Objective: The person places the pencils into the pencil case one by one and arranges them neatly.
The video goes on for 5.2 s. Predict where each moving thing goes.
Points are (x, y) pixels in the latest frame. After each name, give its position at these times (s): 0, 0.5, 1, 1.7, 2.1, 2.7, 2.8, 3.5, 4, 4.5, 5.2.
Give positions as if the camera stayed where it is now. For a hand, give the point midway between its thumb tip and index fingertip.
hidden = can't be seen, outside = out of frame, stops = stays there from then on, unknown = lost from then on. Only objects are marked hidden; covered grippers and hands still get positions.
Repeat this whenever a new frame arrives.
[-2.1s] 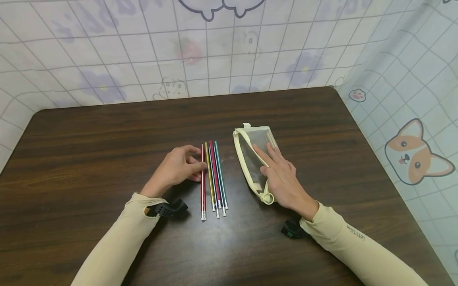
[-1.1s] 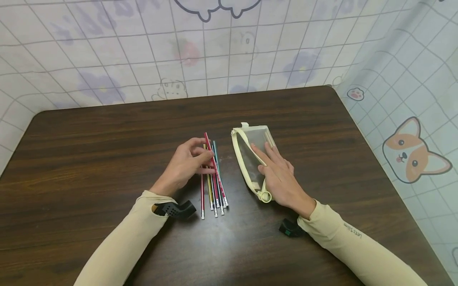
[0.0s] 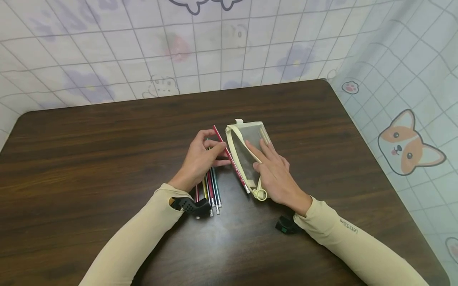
red striped pencil: (231, 159) (236, 156) (243, 159) hidden hidden hidden hidden hidden hidden hidden hidden
red striped pencil: (196, 181) (196, 181) (196, 181) (196, 181) (196, 181) (196, 181) (196, 181) (196, 181) (193, 181) (188, 179) (207, 167)
left hand: (222, 138) (227, 136) (235, 140) (239, 144) (221, 139) (195, 146) (194, 148) (195, 156) (196, 162) (193, 160) (206, 147)

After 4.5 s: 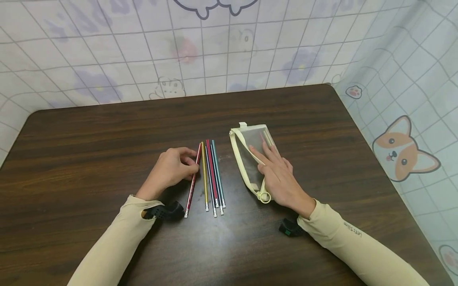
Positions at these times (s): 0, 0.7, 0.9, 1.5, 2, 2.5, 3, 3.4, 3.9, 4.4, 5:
red striped pencil: (193, 180) (212, 168) (225, 164) (238, 158) (246, 160) hidden hidden hidden hidden hidden hidden
left hand: (198, 161) (211, 148) (219, 147) (229, 143) (241, 147) (246, 149) (230, 146) (209, 146) (203, 151) (204, 158) (207, 159)

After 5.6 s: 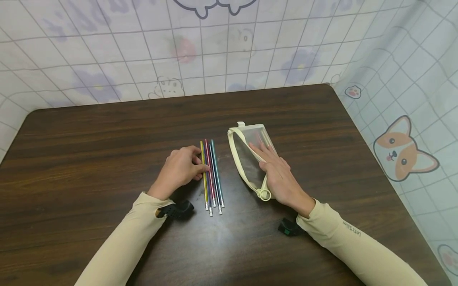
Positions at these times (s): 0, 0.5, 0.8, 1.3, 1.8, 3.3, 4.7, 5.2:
yellow striped pencil: (204, 175) (203, 178) (203, 178) (203, 172) (211, 165) (239, 161) (247, 161) (253, 163)
left hand: (206, 159) (207, 160) (207, 160) (207, 155) (212, 147) (234, 145) (243, 149) (246, 149)

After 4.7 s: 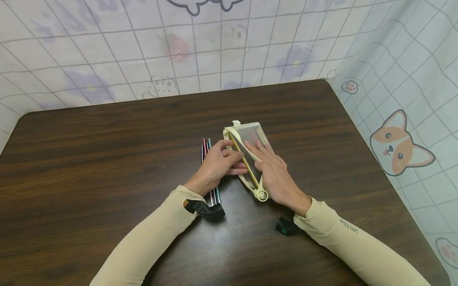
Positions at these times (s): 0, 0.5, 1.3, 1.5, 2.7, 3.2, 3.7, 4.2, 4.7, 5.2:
left hand: (239, 147) (242, 148) (224, 145) (214, 144) (202, 163) (202, 165) (200, 167) (199, 167) (198, 164) (201, 157)

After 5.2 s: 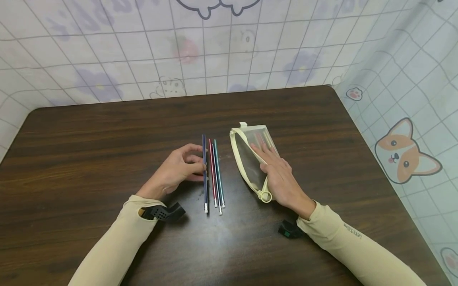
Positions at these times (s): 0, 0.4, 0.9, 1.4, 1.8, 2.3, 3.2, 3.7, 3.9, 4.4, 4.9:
dark blue striped pencil: (205, 173) (207, 173) (212, 170) (220, 167) (227, 165) (235, 160) (246, 158) (249, 159) (250, 160) hidden hidden
left hand: (206, 158) (208, 158) (212, 157) (217, 154) (222, 153) (228, 149) (240, 148) (244, 151) (245, 150) (248, 150) (237, 148)

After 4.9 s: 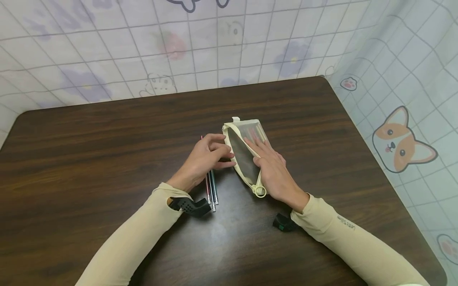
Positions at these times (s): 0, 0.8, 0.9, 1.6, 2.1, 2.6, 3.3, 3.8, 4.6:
left hand: (228, 144) (204, 145) (203, 147) (204, 150) (205, 153) (203, 157) (200, 156) (201, 153) (205, 147)

